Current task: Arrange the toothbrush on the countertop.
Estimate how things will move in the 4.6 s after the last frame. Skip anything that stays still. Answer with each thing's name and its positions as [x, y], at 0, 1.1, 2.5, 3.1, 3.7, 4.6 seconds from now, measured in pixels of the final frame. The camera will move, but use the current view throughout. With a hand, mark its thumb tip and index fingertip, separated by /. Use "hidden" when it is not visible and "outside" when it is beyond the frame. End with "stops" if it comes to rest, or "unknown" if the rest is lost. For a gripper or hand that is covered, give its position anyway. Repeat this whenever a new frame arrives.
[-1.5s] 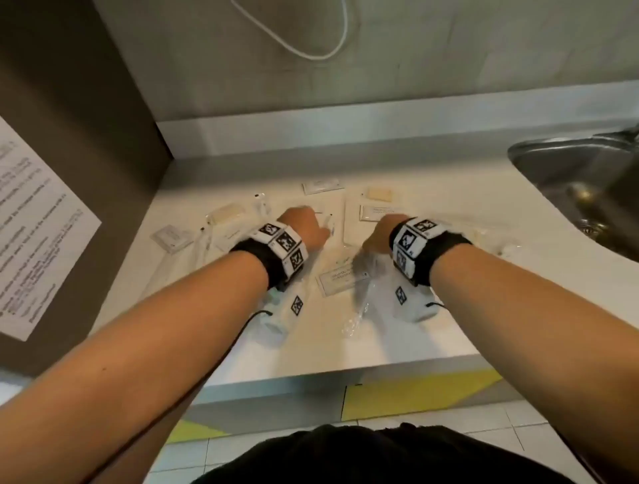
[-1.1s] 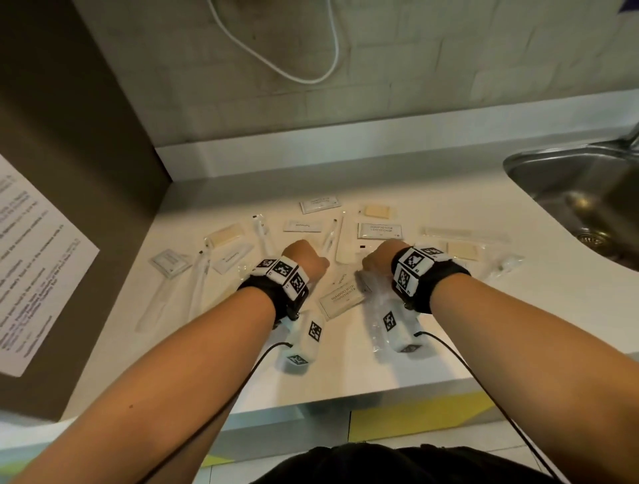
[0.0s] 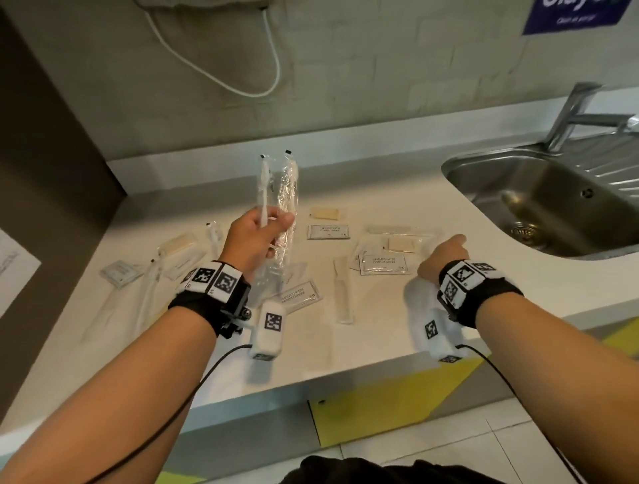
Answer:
wrapped white toothbrush: [264, 205] [62, 217] [161, 197] [145, 199] [159, 211] [147, 210]
wrapped white toothbrush: [287, 205] [92, 217] hidden [181, 209] [181, 209] [164, 205]
wrapped white toothbrush: hidden [91, 204] hidden [142, 170] stops
wrapped white toothbrush: hidden [179, 231] [173, 197] [224, 195] stops
left hand: [290, 214]/[286, 215] [95, 222]/[94, 225] [169, 195]/[163, 208] [155, 190]/[159, 212] [141, 201]/[146, 205] [135, 235]/[143, 224]
right hand: [429, 266]/[464, 240] [198, 245]/[209, 245] [181, 198]/[188, 197] [207, 176]/[233, 191] [192, 185]/[197, 178] [159, 234]/[162, 222]

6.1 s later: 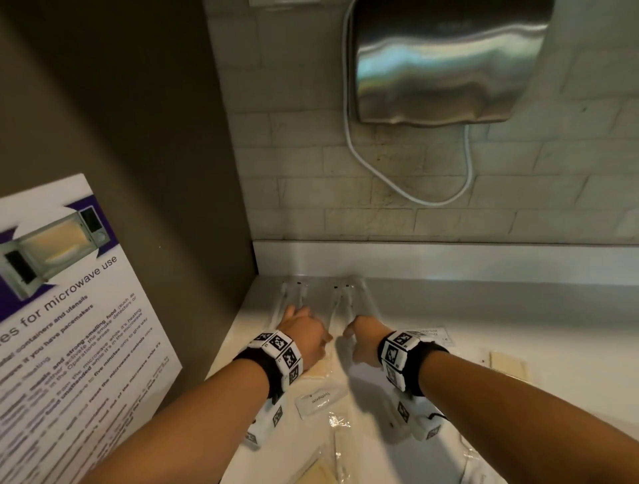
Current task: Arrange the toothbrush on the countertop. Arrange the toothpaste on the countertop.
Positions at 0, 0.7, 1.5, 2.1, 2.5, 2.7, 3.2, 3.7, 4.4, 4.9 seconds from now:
wrapped white toothbrush: [334, 307] [320, 306] stops
wrapped white toothbrush: [367, 300] [367, 300] [367, 291] [375, 305] [374, 305] [365, 310] [365, 312] [366, 309] [365, 325] [365, 325]
white toothpaste sachet: [321, 399] [321, 399] [321, 399] [321, 399] [321, 399] [321, 399] [321, 399] [321, 399] [322, 415] [330, 398]
white toothpaste sachet: hidden hidden hidden hidden hidden hidden hidden hidden [395, 385] [396, 402]
left hand: [323, 350]/[329, 339] [318, 343]/[322, 330] [326, 322]/[329, 316] [345, 351]/[344, 333] [343, 352]/[343, 333] [340, 349]/[342, 330] [340, 347]/[343, 330] [338, 339]/[342, 322] [318, 425]/[316, 407] [324, 423]/[316, 417]
right hand: [356, 354]/[347, 331] [345, 355]/[340, 349] [359, 318]/[344, 305] [366, 341]/[356, 329] [354, 351]/[358, 345] [365, 353]/[361, 353] [367, 345]/[357, 329] [365, 340]/[353, 320] [410, 387]/[395, 371] [409, 427]/[405, 403]

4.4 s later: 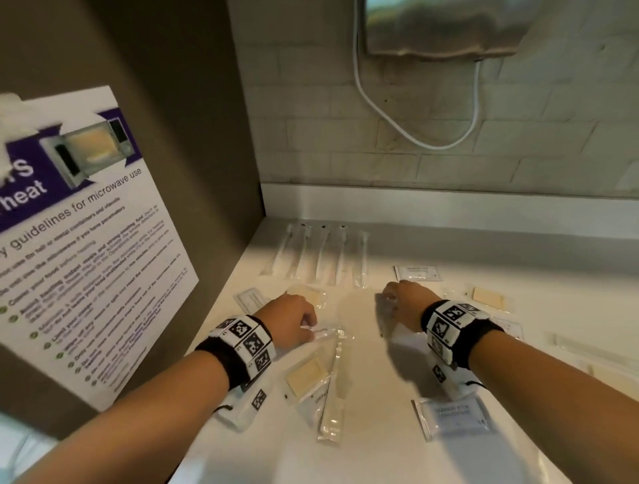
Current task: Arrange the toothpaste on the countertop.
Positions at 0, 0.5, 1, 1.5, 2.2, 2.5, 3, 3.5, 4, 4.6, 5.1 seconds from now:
white toothpaste sachet: [319, 332] [327, 320] [327, 319] [327, 319] [282, 307] [268, 283] [256, 276] hidden hidden hidden hidden
white toothpaste sachet: [385, 311] [384, 325] [351, 295] [347, 308] [323, 293] [289, 292] [272, 286] [275, 309] [251, 308] [254, 290] [330, 280]
white toothpaste sachet: [315, 404] [315, 404] [315, 404] [315, 404] [315, 404] [315, 404] [315, 404] [315, 404] [316, 388] [308, 320] [412, 302]
long comb in clear wrapper: [335, 387] [335, 387] [335, 387] [335, 387] [335, 387] [335, 387] [335, 387] [335, 387] [342, 399] [360, 383] [360, 383]
left hand: [315, 334]/[314, 322] [320, 331]/[313, 327] [326, 326]/[341, 301] [329, 323]/[333, 306] [295, 305]/[292, 295] [274, 255]/[286, 263] [264, 281]/[264, 254] [267, 306]/[266, 290] [245, 304]/[242, 289] [248, 288]/[241, 281] [326, 277]/[319, 266]
right hand: [397, 310]/[386, 298] [393, 339]/[392, 322] [366, 290]/[356, 302] [357, 308]/[359, 310] [321, 287]/[317, 273] [276, 282]/[278, 271] [296, 308]/[294, 307] [317, 352]/[307, 340] [319, 383]/[312, 375] [326, 310]/[334, 308] [419, 317]/[413, 288]

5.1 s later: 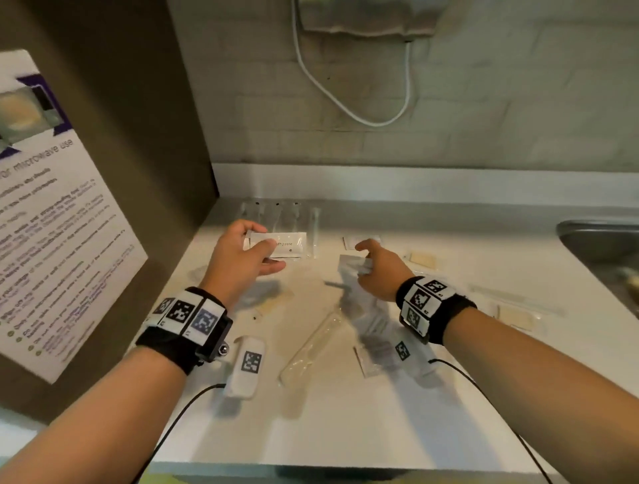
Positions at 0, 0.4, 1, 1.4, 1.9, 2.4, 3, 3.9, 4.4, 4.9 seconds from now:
white toothpaste sachet: [278, 245] [392, 234] [413, 249] [408, 256] [421, 266] [423, 263] hidden hidden hidden hidden
white toothpaste sachet: [355, 263] [452, 277] [469, 313] [470, 297] [470, 297] [439, 272] [393, 234] [359, 267] [361, 263] hidden
white toothpaste sachet: hidden hidden hidden [469, 329] [463, 323] [449, 291] [380, 281] hidden hidden hidden
white toothpaste sachet: hidden [379, 327] [379, 327] [379, 327] [379, 327] [379, 327] [379, 327] [379, 327] [391, 324] [376, 280]
white shampoo sachet: [479, 320] [479, 320] [481, 339] [471, 369] stops
left hand: [273, 242]/[267, 232] [385, 233]/[384, 223] [407, 247]/[406, 237] [403, 255]/[402, 244] [418, 264]/[412, 253] [409, 271]/[426, 263] [375, 273]/[370, 253] [353, 256]/[354, 247] [356, 256]/[357, 247] [343, 260]/[354, 255]
right hand: [362, 276]/[357, 251] [459, 285]/[462, 291] [478, 340]/[474, 324] [459, 318]/[474, 310] [476, 323]/[473, 304] [428, 271]/[421, 264] [385, 248]/[389, 245] [393, 319]/[387, 302] [398, 320]/[395, 311] [363, 271]/[353, 249]

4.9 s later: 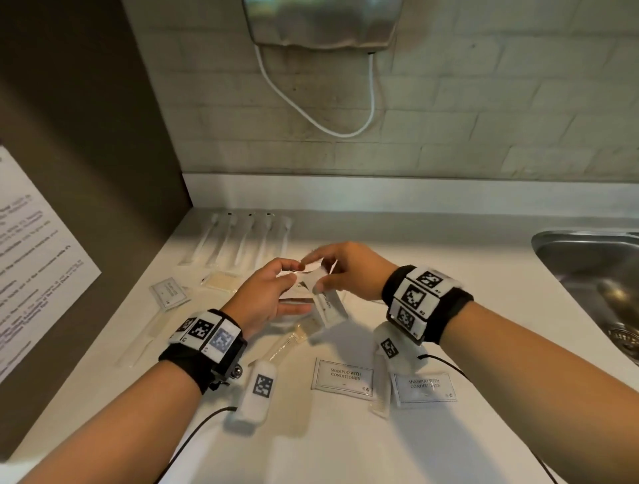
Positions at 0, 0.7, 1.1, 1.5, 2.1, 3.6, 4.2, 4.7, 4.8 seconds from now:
white toothpaste sachet: [326, 297] [306, 285] [320, 288] [332, 281] [351, 281] [441, 225] stops
left hand: [294, 276]/[307, 271] [289, 274]/[302, 261] [332, 313]/[328, 267] [332, 299]/[335, 276] [350, 300]/[355, 277] [436, 233]/[428, 224] stops
right hand: [311, 288]/[303, 265] [307, 319]/[301, 253] [336, 305]/[328, 285] [349, 299]/[346, 279] [366, 297]/[366, 285] [447, 232]/[441, 220] [452, 233]/[443, 222] stops

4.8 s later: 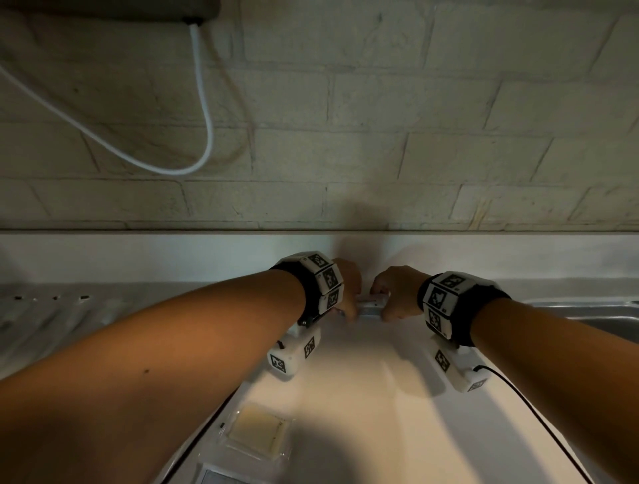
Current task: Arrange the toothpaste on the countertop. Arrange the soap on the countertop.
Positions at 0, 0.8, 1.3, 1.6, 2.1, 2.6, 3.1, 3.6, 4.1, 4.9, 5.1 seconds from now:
wrapped beige soap bar: [258, 431] [258, 431] [244, 478] outside outside outside outside outside outside outside outside
left hand: [355, 322]/[351, 300] [307, 346]/[311, 328] outside/[252, 459] outside outside outside outside outside outside outside outside
right hand: [385, 319]/[373, 298] [373, 372]/[368, 327] outside outside outside outside outside outside outside outside outside

